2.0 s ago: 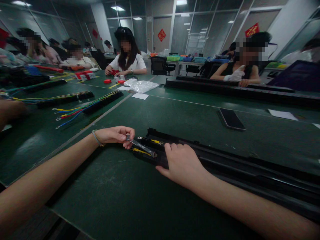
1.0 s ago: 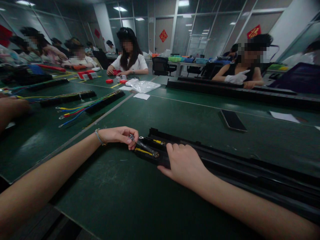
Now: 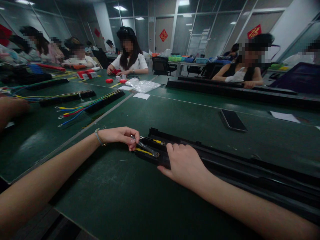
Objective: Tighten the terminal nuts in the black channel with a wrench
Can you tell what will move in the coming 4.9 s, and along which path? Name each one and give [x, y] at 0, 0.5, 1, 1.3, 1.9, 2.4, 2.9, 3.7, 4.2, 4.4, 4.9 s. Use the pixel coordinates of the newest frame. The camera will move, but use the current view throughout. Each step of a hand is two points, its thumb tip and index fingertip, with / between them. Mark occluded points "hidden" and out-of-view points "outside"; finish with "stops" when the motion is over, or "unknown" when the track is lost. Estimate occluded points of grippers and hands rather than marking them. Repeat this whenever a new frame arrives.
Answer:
left hand: [136, 143]/[138, 144] [137, 143]/[138, 144] [138, 143]/[138, 145] [138, 143]/[138, 145] [138, 143]/[138, 145] [139, 143]/[138, 144] [139, 143]/[138, 144] [133, 145]/[136, 145] [132, 145]/[135, 144] [130, 148]/[132, 147] [131, 137]/[136, 139]

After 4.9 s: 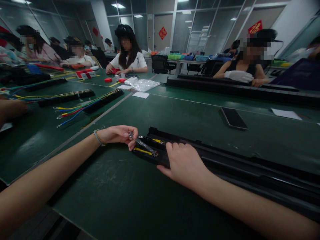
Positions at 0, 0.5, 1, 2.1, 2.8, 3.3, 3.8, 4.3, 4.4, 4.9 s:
left hand: [130, 136]/[135, 139] [129, 135]/[131, 140] [128, 136]/[127, 138] [120, 146]/[121, 144] [124, 136]/[133, 134] [118, 142]/[123, 144] [120, 137]/[126, 140] [116, 143]/[123, 146] [117, 145]/[123, 147] [130, 134]/[134, 136]

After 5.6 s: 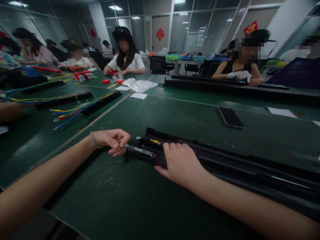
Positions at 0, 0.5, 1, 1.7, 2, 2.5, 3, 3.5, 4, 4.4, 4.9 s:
silver metal wrench: [138, 150] [142, 144] [140, 145] [139, 146] [139, 146] [140, 145] stops
left hand: [118, 148]/[120, 146] [130, 135]/[133, 136] [125, 137]/[127, 139] [120, 136]/[127, 139] [120, 136]/[128, 140] [124, 138]/[132, 141] [128, 140]/[134, 142] [128, 143]/[135, 143] [132, 143]/[135, 144] [132, 144]/[136, 144] [135, 142]/[135, 144]

